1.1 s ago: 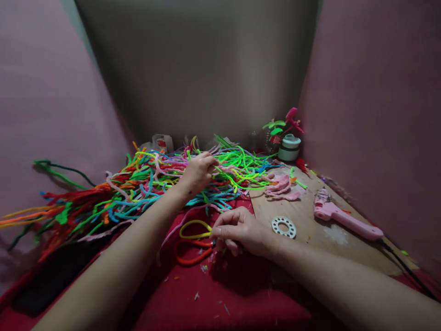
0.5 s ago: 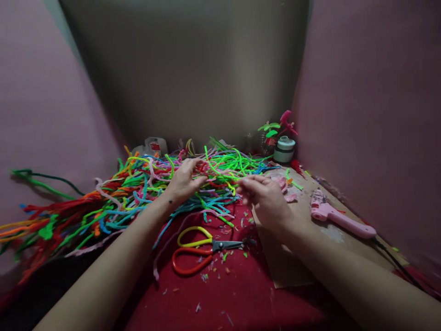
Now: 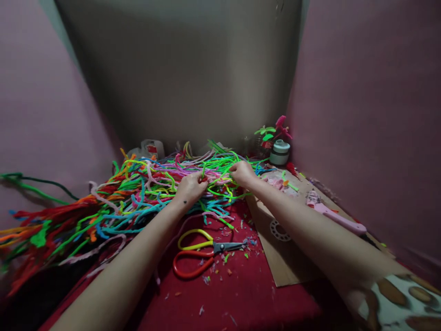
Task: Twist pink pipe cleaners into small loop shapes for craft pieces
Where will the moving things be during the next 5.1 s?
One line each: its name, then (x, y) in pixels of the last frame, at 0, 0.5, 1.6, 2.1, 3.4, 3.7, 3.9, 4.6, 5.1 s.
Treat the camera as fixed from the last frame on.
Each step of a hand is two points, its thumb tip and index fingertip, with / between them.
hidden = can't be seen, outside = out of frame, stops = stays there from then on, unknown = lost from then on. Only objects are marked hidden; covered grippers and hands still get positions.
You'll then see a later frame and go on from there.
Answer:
light pink pipe cleaner: hidden hidden hidden (270, 163) (208, 177) (210, 170) (221, 154) (223, 186) (236, 196)
left hand: (211, 181)/(208, 183) (207, 187)/(211, 171) (208, 187)/(207, 179) (210, 186)/(207, 177) (129, 161)/(134, 153) (203, 182)/(205, 179) (200, 181)/(201, 185) (204, 171)/(210, 173) (206, 182)/(211, 183)
right hand: (234, 175)/(229, 173) (234, 164)/(230, 166) (272, 175)/(277, 172) (269, 169)/(273, 169) (211, 180)/(212, 185) (212, 168)/(212, 171) (240, 135)/(241, 140) (243, 174)/(244, 176) (259, 171)/(259, 172)

